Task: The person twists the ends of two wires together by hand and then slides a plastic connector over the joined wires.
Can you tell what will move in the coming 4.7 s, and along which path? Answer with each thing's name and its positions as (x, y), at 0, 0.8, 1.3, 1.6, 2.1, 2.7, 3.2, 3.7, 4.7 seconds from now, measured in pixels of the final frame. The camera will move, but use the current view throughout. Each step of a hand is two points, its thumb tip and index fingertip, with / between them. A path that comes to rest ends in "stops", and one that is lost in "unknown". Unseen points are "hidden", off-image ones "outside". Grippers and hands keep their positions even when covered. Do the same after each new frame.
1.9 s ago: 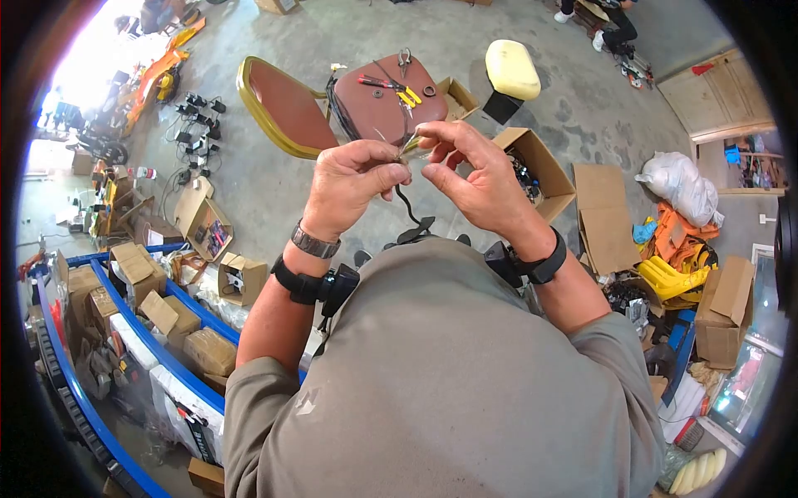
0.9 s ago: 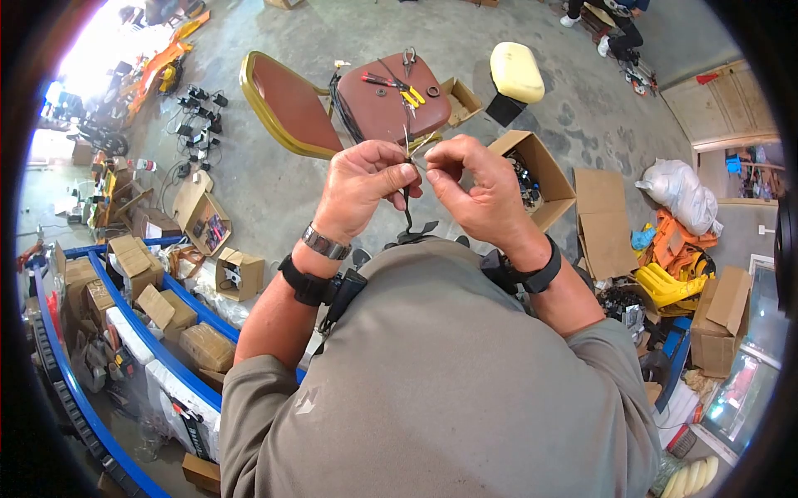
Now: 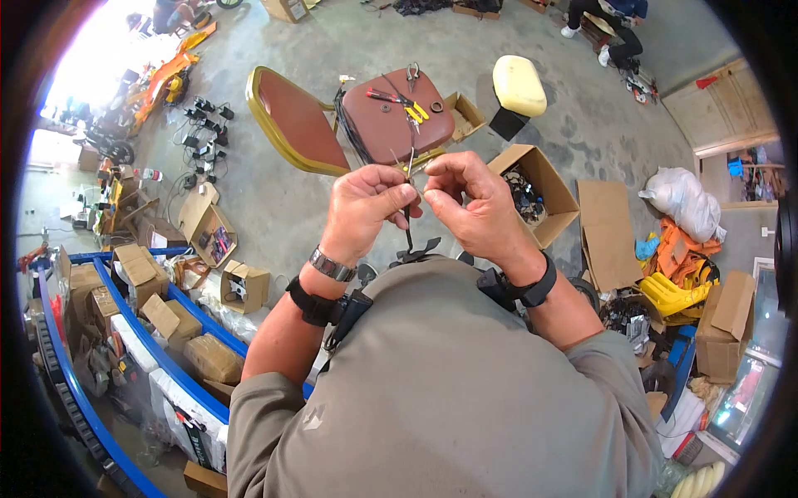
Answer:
short black cable with blue connector and stripped wires: (407, 212) (406, 211) (410, 210) (410, 216) (410, 222) (401, 219) (404, 225) (401, 221) (308, 195)
left hand: (408, 187)/(407, 182) (405, 183)/(406, 173) (407, 178)/(411, 171) (409, 193)/(416, 187) (410, 199)/(416, 192) (399, 193)/(405, 186) (404, 194)/(410, 186) (399, 188)/(404, 179) (300, 181)/(307, 174)
right hand: (435, 192)/(433, 169) (428, 187)/(431, 151) (427, 188)/(421, 141) (441, 176)/(435, 128) (440, 176)/(432, 128) (430, 200)/(418, 156) (426, 206)/(413, 165) (418, 201)/(402, 163) (463, 156)/(465, 143)

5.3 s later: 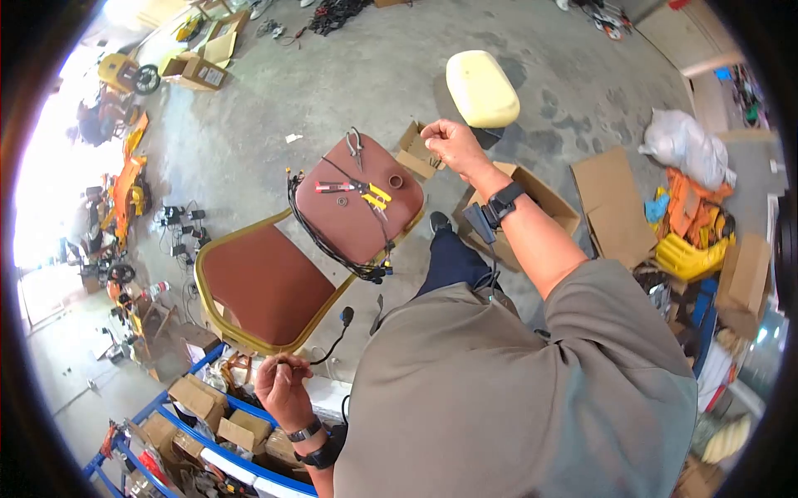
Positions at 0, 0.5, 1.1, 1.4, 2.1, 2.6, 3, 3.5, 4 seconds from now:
short black cable with blue connector and stripped wires: (319, 361) (334, 305) (339, 274) (365, 261) (481, 366) (617, 382) (635, 387) (644, 372) (637, 380)
left hand: (280, 366)/(280, 356) (278, 320)/(279, 308) (286, 276)/(287, 267) (324, 252)/(326, 240) (480, 353)/(488, 347) (614, 376)/(617, 368) (639, 368)/(640, 363) stops
right hand: (426, 141)/(422, 136) (437, 96)/(432, 96) (448, 114)/(441, 114) (488, 147)/(481, 146) (537, 352)/(541, 334) (619, 388)/(642, 372) (650, 376)/(666, 367) (653, 368)/(663, 354) (651, 372)/(664, 359)

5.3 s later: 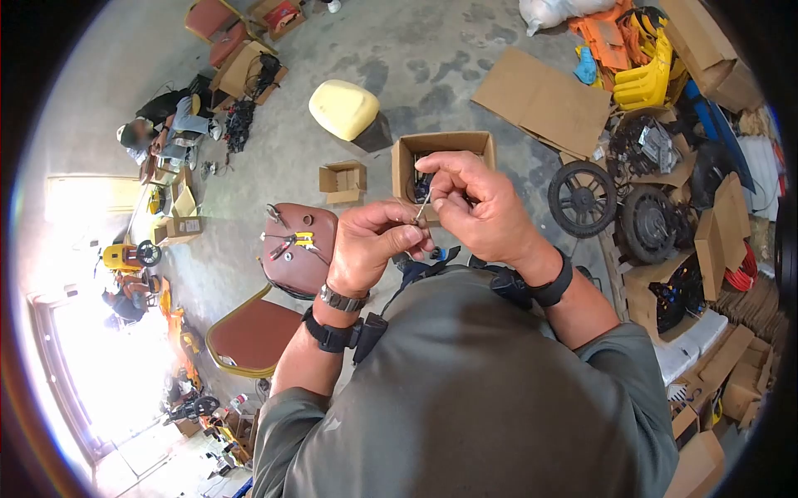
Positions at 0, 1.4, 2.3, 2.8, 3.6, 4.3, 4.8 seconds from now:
short black cable with blue connector and stripped wires: (418, 237) (417, 223) (406, 218) (408, 230) (404, 236) (392, 251) (389, 249)
left hand: (418, 231)/(419, 222) (405, 206)/(408, 197) (397, 200)/(403, 196) (396, 204)/(400, 201) (396, 218)/(400, 213) (388, 213)/(389, 211) (384, 219)/(386, 215)
right hand: (443, 202)/(423, 166) (435, 206)/(424, 161) (429, 184)/(416, 144) (428, 191)/(411, 148) (423, 197)/(401, 157) (407, 222)/(386, 184) (414, 215)/(391, 184)

